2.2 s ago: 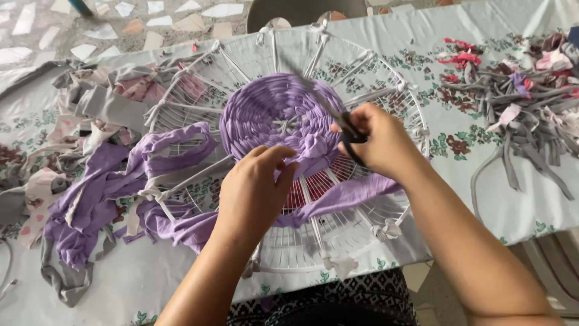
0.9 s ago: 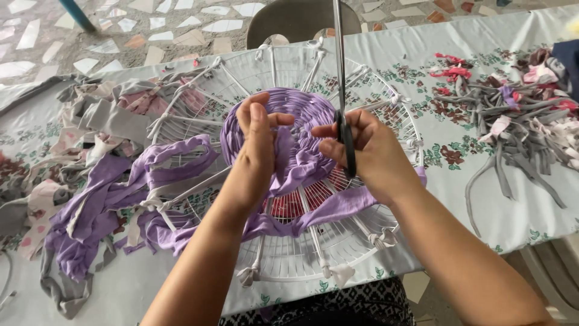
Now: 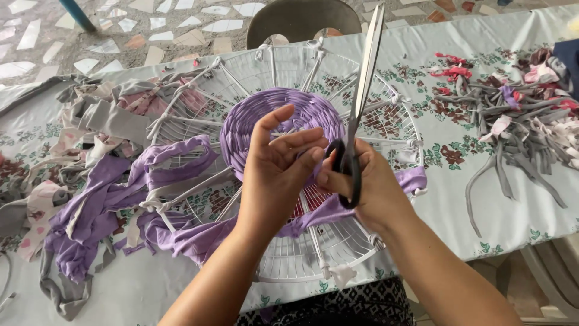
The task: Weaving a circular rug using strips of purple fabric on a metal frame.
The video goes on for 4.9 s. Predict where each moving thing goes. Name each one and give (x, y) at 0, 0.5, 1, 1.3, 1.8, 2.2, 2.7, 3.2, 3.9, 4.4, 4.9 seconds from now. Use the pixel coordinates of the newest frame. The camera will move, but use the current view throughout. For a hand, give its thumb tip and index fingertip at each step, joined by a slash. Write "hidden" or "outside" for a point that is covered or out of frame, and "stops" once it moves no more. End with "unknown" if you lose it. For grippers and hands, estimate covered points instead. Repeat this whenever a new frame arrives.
black-handled scissors: (354, 122) (378, 124) (372, 141) (380, 130) (368, 136) (389, 144) (388, 140) (405, 155) (403, 138) (365, 193) (369, 191)
long purple fabric strip: (317, 216) (317, 216) (322, 206) (323, 197) (313, 206) (314, 206) (321, 201) (330, 200) (328, 203) (342, 201) (349, 195)
left hand: (319, 157)/(291, 111) (320, 201)/(324, 194) (314, 194)/(315, 191) (318, 180)/(319, 184) (324, 189)/(308, 183) (318, 192)/(310, 183) (325, 205)/(324, 186) (324, 207)/(328, 191) (332, 207)/(336, 195) (327, 194)/(332, 181) (332, 194)/(336, 181)
right hand: (320, 176)/(331, 160) (354, 166)/(354, 158) (339, 188)/(347, 170) (339, 189)/(346, 168) (322, 196)/(335, 178) (334, 201)/(348, 180) (338, 198)/(346, 177) (343, 204)/(361, 179) (356, 205)/(355, 179) (376, 259)/(390, 205) (379, 241)/(395, 212)

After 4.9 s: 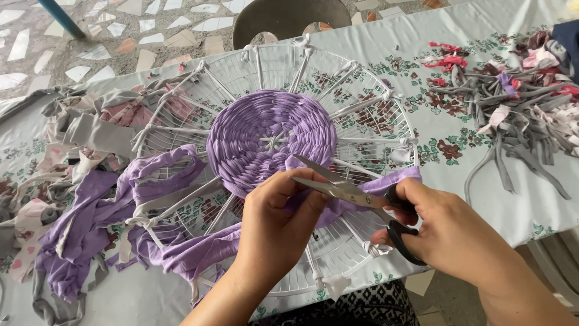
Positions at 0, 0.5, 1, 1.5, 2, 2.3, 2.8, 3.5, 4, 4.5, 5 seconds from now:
black-handled scissors: (360, 197) (454, 115) (423, 161) stops
long purple fabric strip: (333, 208) (328, 206) (324, 208) (324, 205) (324, 206) (327, 203) (324, 205) (388, 216) (329, 236) (326, 235) (332, 235)
left hand: (323, 199)/(327, 186) (311, 188)/(304, 158) (299, 183)/(278, 168) (323, 203)/(317, 187) (321, 204)/(301, 161) (318, 203)/(320, 183) (300, 195)/(299, 196) (282, 185)/(287, 179) (294, 160)/(295, 157) (312, 174)/(306, 166) (319, 171)/(316, 163)
right hand: (377, 243)/(392, 213) (428, 159)/(458, 149) (413, 152)/(409, 152) (327, 191)/(324, 179) (328, 186)/(330, 180) (335, 178)/(335, 171) (348, 170)/(342, 166) (556, 126)/(572, 119) (316, 169)/(300, 151) (333, 165)/(317, 145) (331, 152)/(327, 148)

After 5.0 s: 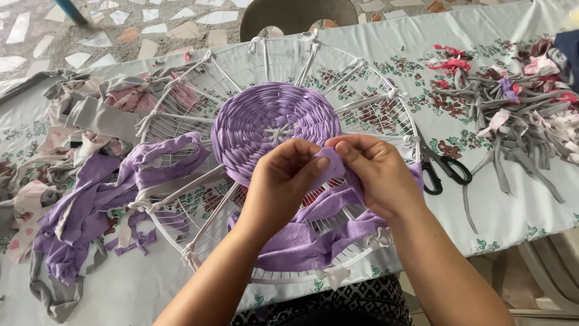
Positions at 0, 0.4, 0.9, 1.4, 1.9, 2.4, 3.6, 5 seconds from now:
long purple fabric strip: (335, 226) (334, 222) (341, 223) (317, 211) (329, 190) (363, 162) (337, 191) (324, 196)
left hand: (327, 163)/(324, 155) (322, 162)/(319, 158) (334, 181)/(331, 170) (96, 121)/(95, 125) (298, 149)/(307, 139) (298, 161)/(308, 145) (253, 163)/(290, 124) (305, 181)/(305, 166)
right hand: (337, 147)/(334, 143) (341, 169)/(334, 168) (349, 162)/(336, 165) (365, 186)/(351, 178) (340, 226)/(328, 183) (571, 63)/(558, 45) (380, 129)/(368, 121) (338, 179)/(318, 161)

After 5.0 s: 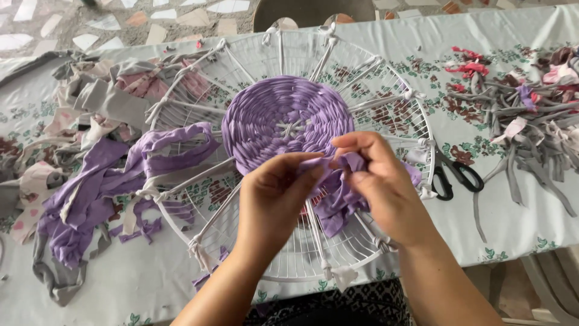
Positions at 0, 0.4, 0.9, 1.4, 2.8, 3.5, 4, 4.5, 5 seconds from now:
long purple fabric strip: (339, 195) (348, 192) (334, 204) (334, 205) (337, 198) (343, 202) stops
left hand: (320, 178)/(322, 162) (295, 166)/(304, 146) (314, 186)/(311, 166) (319, 193)/(321, 162) (316, 179)/(295, 160) (336, 201)/(336, 194) (336, 195)/(335, 178) (333, 201)/(337, 184) (331, 205)/(330, 187)
right hand: (354, 178)/(335, 158) (360, 166)/(367, 135) (331, 181)/(328, 174) (328, 187)/(343, 184) (343, 179)/(342, 168) (336, 176)/(341, 172) (350, 190)/(353, 178) (351, 196)/(356, 184) (347, 200)/(347, 193)

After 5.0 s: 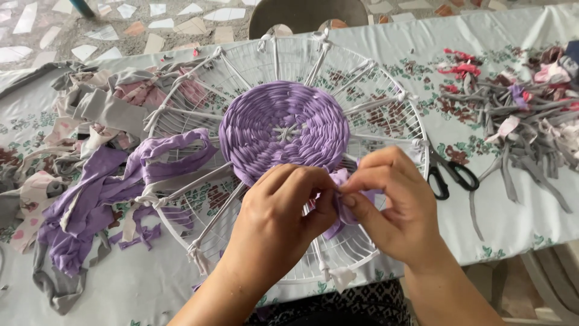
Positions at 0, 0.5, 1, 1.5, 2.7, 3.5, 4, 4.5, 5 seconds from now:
long purple fabric strip: (344, 201) (345, 198) (351, 196) (350, 197) (356, 190) (333, 218) (345, 211) (334, 215) (328, 209)
left hand: (329, 204)/(327, 185) (317, 184)/(318, 164) (262, 162)/(261, 154) (315, 195)/(278, 138) (345, 197)/(356, 222) (320, 194)/(313, 181) (251, 194)/(247, 175) (297, 221)/(300, 207) (307, 197)/(291, 157)
right hand: (345, 199)/(345, 191) (356, 175)/(355, 171) (373, 165)/(365, 162) (367, 177)/(362, 168) (383, 151)/(371, 145) (332, 196)/(333, 186) (355, 160)/(352, 154) (318, 204)/(310, 192) (320, 200)/(316, 182)

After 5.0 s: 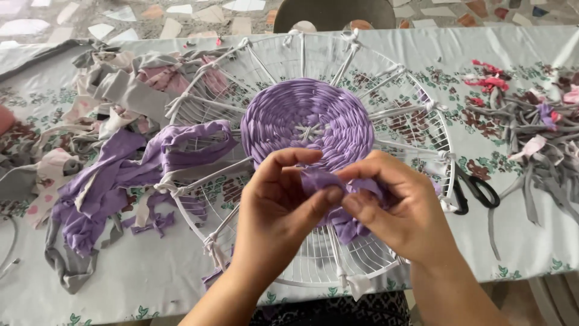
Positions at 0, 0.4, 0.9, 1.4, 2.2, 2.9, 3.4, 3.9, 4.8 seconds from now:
long purple fabric strip: (353, 213) (351, 201) (350, 209) (346, 211) (356, 214) (362, 212) (364, 215) (344, 218) (348, 181)
left hand: (332, 199)/(317, 156) (334, 214)/(328, 164) (329, 207)/(338, 170) (333, 191)/(338, 197) (321, 184)/(332, 185) (352, 217)/(360, 197) (354, 216)/(356, 202) (297, 161)/(303, 156) (289, 148)/(304, 158)
right hand: (345, 202)/(340, 183) (333, 217)/(347, 191) (351, 196)/(349, 194) (349, 192)/(350, 191) (364, 197)/(366, 172) (354, 194)/(362, 190) (361, 209)/(372, 200) (325, 247)/(334, 237) (520, 105)/(505, 100)

